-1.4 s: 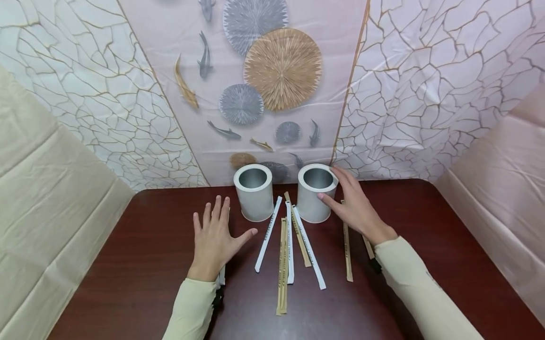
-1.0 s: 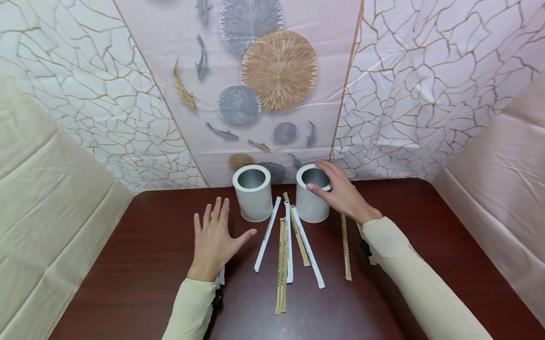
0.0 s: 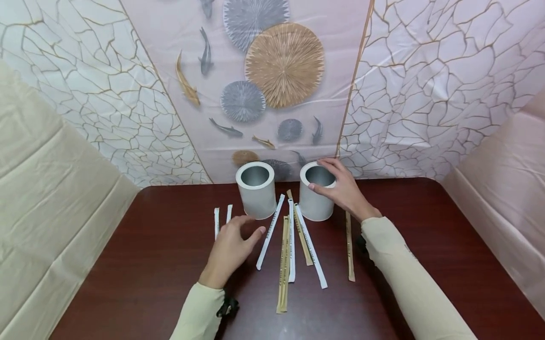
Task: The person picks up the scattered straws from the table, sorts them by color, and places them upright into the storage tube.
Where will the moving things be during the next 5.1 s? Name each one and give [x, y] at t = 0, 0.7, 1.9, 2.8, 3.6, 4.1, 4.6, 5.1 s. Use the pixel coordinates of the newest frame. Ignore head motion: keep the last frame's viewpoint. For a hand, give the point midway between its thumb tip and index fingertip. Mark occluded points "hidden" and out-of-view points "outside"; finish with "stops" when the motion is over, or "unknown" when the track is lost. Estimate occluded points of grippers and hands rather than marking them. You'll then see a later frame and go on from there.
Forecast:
white paper-wrapped straw: [291, 240] [292, 241] [287, 226] [305, 144] [340, 173] stops
left hand: [266, 223] [300, 238] [293, 227] [314, 154] [316, 167] [313, 224] stops

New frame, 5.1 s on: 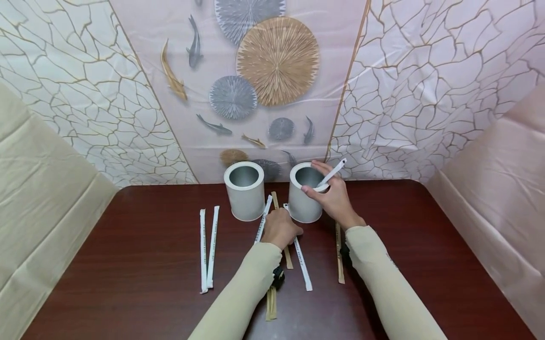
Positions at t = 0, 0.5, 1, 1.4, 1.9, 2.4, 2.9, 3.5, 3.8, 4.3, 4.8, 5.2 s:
white paper-wrapped straw: [298, 247] [289, 244] [282, 244] [281, 229] [279, 157] [304, 147] [304, 162] [311, 165] stops
white paper-wrapped straw: [259, 233] [259, 233] [259, 233] [259, 233] [259, 233] [259, 233] [259, 233] [259, 233] [265, 237] [265, 241] [272, 203] [286, 132]
left hand: [301, 230] [293, 227] [291, 228] [286, 216] [283, 155] [307, 145] [304, 166] [262, 229] [263, 233] [263, 245] [274, 206] [294, 149]

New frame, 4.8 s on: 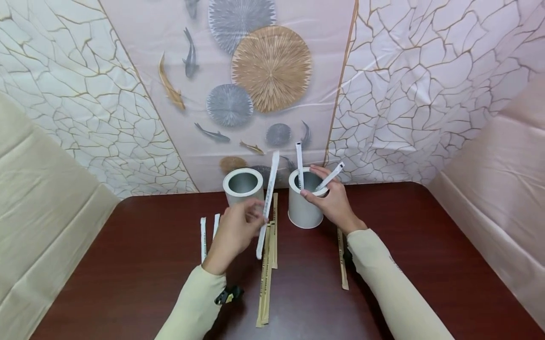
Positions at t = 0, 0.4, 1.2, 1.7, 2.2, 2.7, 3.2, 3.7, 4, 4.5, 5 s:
white paper-wrapped straw: [267, 205] [278, 135] [296, 176] [292, 176] stops
white paper-wrapped straw: [215, 229] [215, 229] [215, 229] [215, 229] [215, 229] [216, 253] [217, 257] [218, 224] [233, 187] [291, 143] [313, 161]
left hand: [272, 210] [290, 153] [303, 179] [294, 171] [248, 186] [221, 238] [223, 248] [227, 215] [244, 180] [300, 140] [319, 165]

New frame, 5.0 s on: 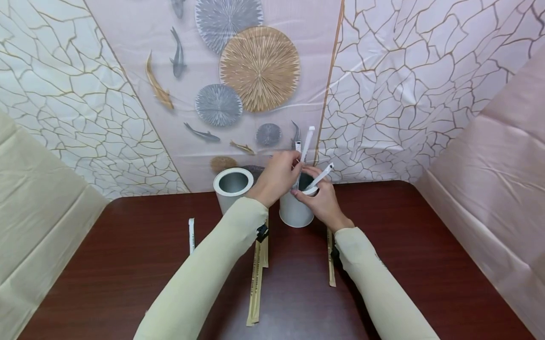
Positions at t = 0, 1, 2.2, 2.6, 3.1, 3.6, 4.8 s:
white paper-wrapped straw: [302, 161] [316, 171] stops
white paper-wrapped straw: [192, 240] [192, 240] [189, 262] [200, 232] [237, 169] [281, 151] [281, 179]
left hand: [308, 164] [223, 186] [200, 252] [210, 223] [250, 167] [288, 149] [286, 180]

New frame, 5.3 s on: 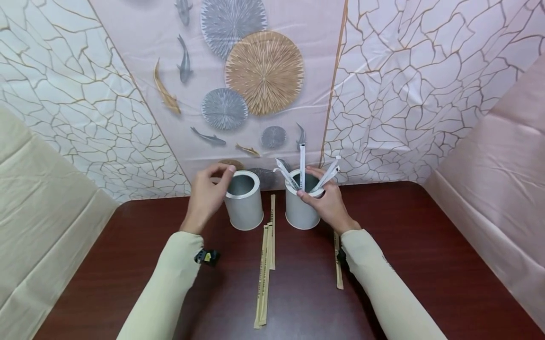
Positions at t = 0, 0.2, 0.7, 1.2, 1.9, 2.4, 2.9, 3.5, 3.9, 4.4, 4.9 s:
brown paper-wrapped straw: hidden hidden hidden hidden [354, 235] [354, 235] [354, 234] [350, 236] [350, 237] [357, 207] [321, 156]
left hand: [241, 169] [234, 170] [254, 178] [253, 183] [249, 187] stops
right hand: [306, 181] [306, 181] [306, 181] [307, 182] [338, 192] [358, 221] [356, 229] [353, 230] [351, 231] [358, 196] [325, 158]

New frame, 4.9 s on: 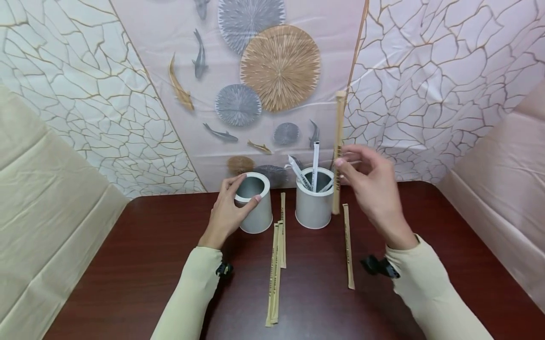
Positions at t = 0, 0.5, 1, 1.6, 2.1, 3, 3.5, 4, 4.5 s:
brown paper-wrapped straw: [338, 154] [264, 143] [236, 170] [232, 190] stops
brown paper-wrapped straw: [348, 246] [348, 246] [348, 246] [348, 246] [348, 246] [349, 244] [346, 189] [268, 144] [244, 158]
right hand: [341, 156] [270, 148] [251, 181] [303, 182] [359, 223] [352, 240] [349, 189] [274, 153] [255, 169]

